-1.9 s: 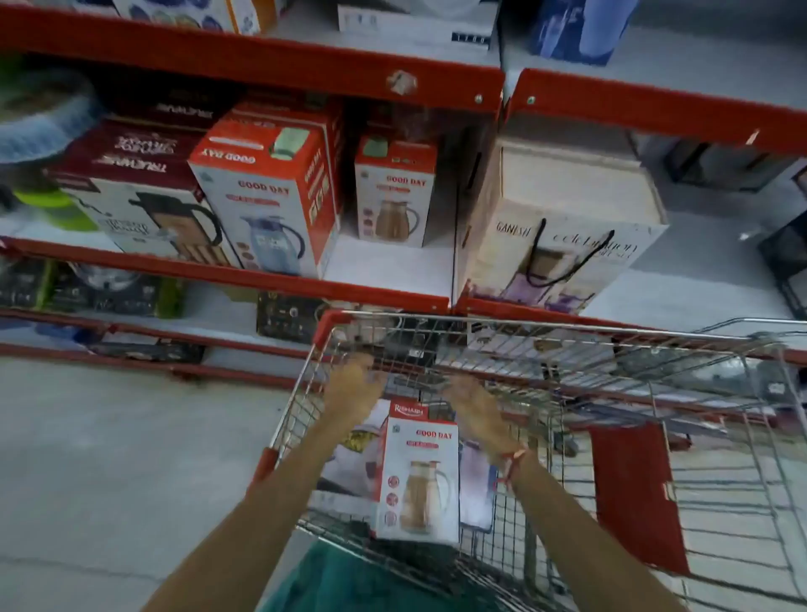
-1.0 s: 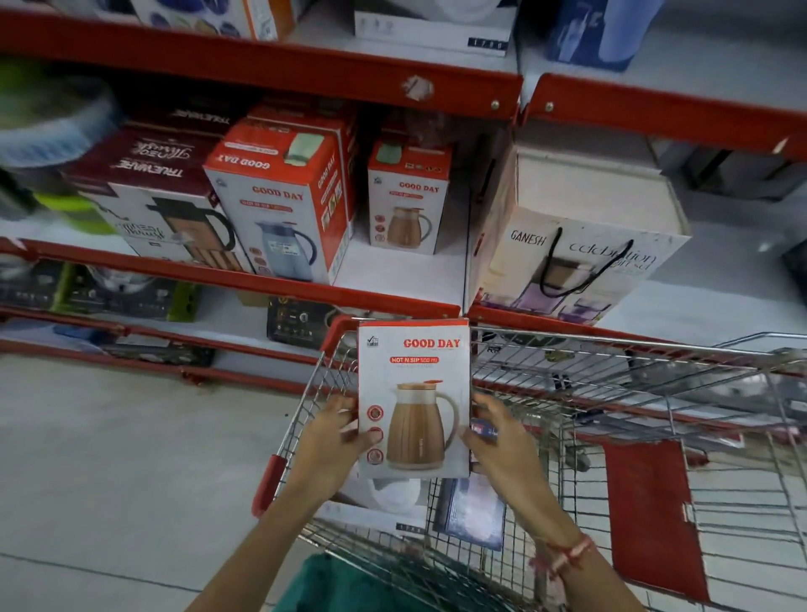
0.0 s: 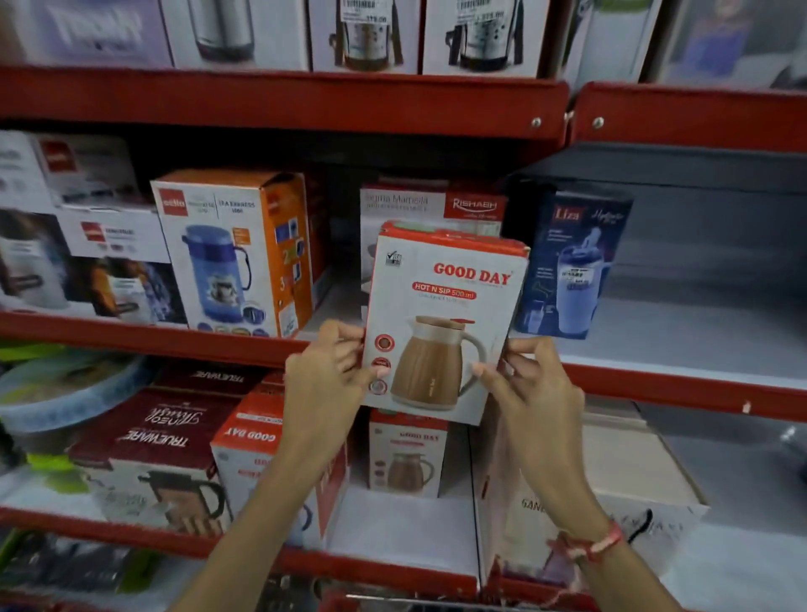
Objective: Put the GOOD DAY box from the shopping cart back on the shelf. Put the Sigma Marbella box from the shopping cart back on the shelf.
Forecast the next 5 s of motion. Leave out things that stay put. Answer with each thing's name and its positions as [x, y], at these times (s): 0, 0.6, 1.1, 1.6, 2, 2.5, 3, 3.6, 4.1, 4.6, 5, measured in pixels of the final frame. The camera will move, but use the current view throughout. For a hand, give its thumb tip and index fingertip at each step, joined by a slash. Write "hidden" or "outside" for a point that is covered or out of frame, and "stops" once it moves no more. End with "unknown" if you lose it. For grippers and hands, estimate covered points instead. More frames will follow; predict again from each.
small red and white GOOD DAY box with brown jug picture: [439, 323] [412, 447] [405, 493] [400, 492] stops
white and red Sigma Marbella casserole box: outside outside outside outside outside outside outside outside [439, 310] [432, 254] [430, 276]
left hand: [387, 372]/[370, 343] [373, 505]/[350, 463] [370, 541]/[354, 498] [357, 544]/[350, 528] outside outside outside outside [346, 377]/[316, 280] [372, 291]/[338, 217] [376, 318]/[347, 252]
right hand: [476, 363]/[500, 352] [451, 504]/[476, 471] [433, 541]/[451, 499] [440, 550]/[451, 519] outside outside outside outside [541, 369]/[577, 340] [503, 278]/[524, 259] [489, 309]/[510, 293]

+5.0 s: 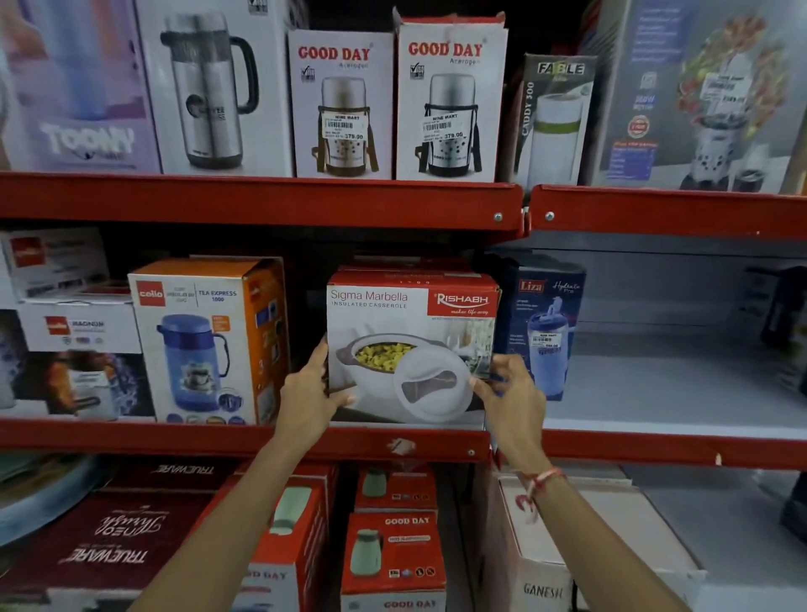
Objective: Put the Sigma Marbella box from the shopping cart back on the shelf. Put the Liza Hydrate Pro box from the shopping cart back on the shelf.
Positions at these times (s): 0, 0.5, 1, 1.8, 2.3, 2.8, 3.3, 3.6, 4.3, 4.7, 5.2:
blue Liza Hydrate Pro box with pink tumbler picture: outside outside outside outside outside outside [662, 469] [628, 342] [573, 350] stops
left hand: [360, 397]/[328, 332] [366, 451]/[352, 412] outside outside outside outside [567, 561]/[538, 486] [559, 409]/[548, 365] [532, 386]/[520, 365] [362, 361]/[310, 346] [362, 386]/[332, 364]
right hand: [471, 381]/[489, 364] [488, 452]/[491, 435] outside outside outside outside [701, 532]/[725, 534] [646, 376]/[674, 382] [596, 389]/[611, 382] [468, 420]/[499, 355] [476, 427]/[499, 362]

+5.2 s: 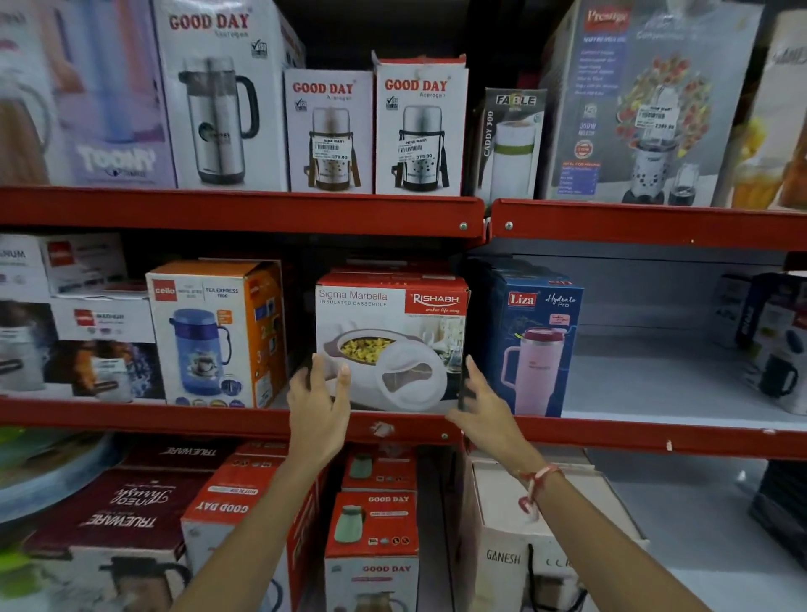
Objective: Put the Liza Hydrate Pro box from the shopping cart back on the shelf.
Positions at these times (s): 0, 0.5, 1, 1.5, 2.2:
left hand: [343, 371]/[320, 353] [522, 370]/[491, 359] [508, 372]/[498, 369] [500, 380]/[493, 384] [339, 535]/[343, 537]
right hand: [444, 409]/[468, 354] [541, 401]/[580, 371] [541, 403]/[571, 371] [541, 408]/[560, 377] [391, 596]/[400, 552]

